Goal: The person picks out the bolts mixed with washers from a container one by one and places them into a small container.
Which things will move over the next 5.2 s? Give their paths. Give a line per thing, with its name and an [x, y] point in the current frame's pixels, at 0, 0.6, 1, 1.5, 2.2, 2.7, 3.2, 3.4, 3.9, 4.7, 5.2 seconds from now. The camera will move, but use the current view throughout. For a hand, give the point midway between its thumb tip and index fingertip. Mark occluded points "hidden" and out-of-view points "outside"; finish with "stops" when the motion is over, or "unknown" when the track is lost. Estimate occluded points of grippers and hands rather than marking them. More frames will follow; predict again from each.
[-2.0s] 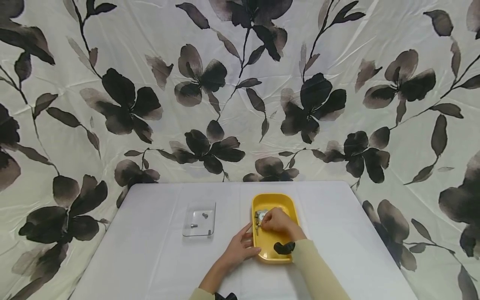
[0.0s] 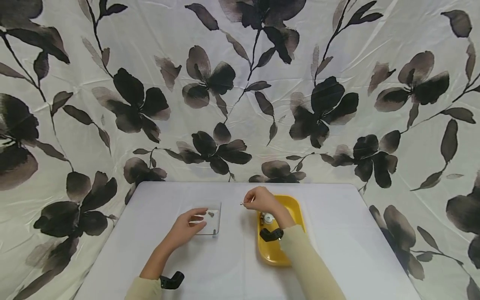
small metal bolt: [243, 204] [227, 202] [219, 204] [213, 209] [206, 216] [209, 225] stops
left hand: [201, 215] [183, 214] [186, 219] [188, 219] [188, 220] [188, 220] [185, 216] [184, 210] [204, 208] [239, 225] [249, 233]
right hand: [237, 204] [222, 202] [214, 204] [208, 208] [202, 215] [201, 214] [208, 214] [212, 212] [228, 205] [251, 205] [257, 212]

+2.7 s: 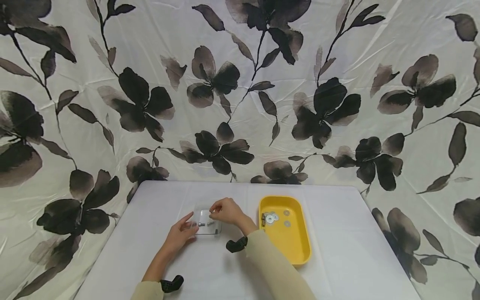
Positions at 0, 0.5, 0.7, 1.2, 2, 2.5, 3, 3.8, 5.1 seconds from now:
left hand: [190, 218] [188, 214] [187, 208] [207, 206] [241, 224] [250, 232] [256, 235] stops
right hand: [204, 212] [210, 212] [215, 210] [231, 204] [253, 204] [259, 212] [258, 216] [259, 223] [265, 230]

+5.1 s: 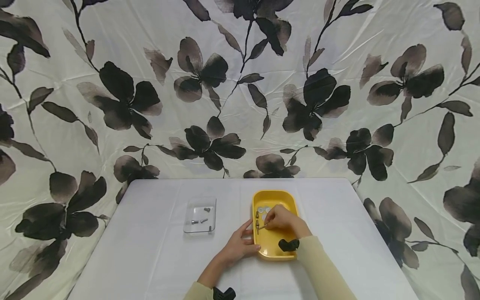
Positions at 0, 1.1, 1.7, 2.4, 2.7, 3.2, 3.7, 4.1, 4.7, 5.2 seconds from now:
long thin metal bolt: [262, 227] [263, 202] [247, 195] [222, 193] [216, 195] [208, 203] [202, 207] [206, 216] stops
left hand: [250, 231] [239, 219] [200, 206] [181, 213] [182, 214] [182, 214] [182, 215] [182, 215] [183, 209] [203, 207]
right hand: [258, 225] [259, 201] [244, 195] [220, 193] [214, 195] [205, 202] [200, 207] [201, 207] [214, 197] [236, 191]

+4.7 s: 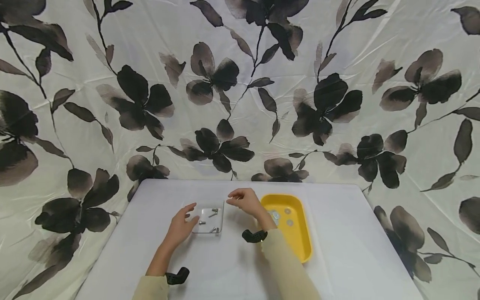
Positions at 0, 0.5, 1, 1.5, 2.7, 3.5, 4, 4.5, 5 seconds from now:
thick metal bolt: [264, 218] [264, 218] [264, 218] [264, 218] [267, 214] [268, 214] [269, 210] [270, 206] [262, 202]
left hand: [192, 209] [211, 207] [225, 211] [235, 217] [257, 231] [257, 231] [257, 231] [250, 229] [224, 221]
right hand: [222, 199] [243, 193] [259, 198] [262, 208] [260, 215] [262, 215] [262, 210] [263, 206] [256, 203]

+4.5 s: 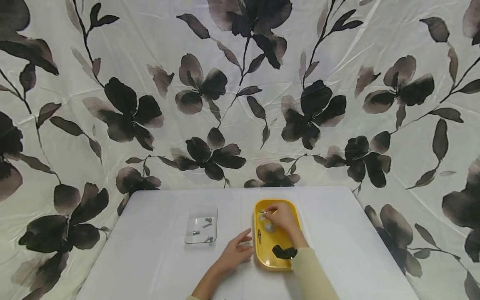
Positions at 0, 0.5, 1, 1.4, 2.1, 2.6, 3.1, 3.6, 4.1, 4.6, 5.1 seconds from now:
thick metal bolt: [263, 211] [255, 207] [239, 205] [228, 204] [211, 208] [206, 210] [202, 214] [203, 222] [200, 226] stops
left hand: [244, 235] [218, 229] [194, 220] [183, 220] [181, 222] [183, 223] [183, 224] [183, 224] [182, 223] [178, 222] [190, 205]
right hand: [256, 211] [249, 209] [235, 206] [223, 206] [207, 208] [202, 211] [198, 215] [197, 218] [204, 216] [219, 207] [237, 201]

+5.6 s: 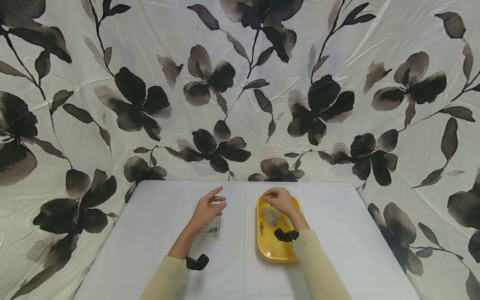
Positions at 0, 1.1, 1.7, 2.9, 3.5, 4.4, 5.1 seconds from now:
small metal bolt: [262, 226] [262, 226] [262, 225] [263, 221] [264, 222] [266, 214] [261, 198]
left hand: [218, 194] [246, 223] [254, 228] [254, 228] [253, 229] [250, 222] [224, 210]
right hand: [256, 196] [255, 218] [254, 219] [256, 219] [256, 221] [259, 215] [254, 199]

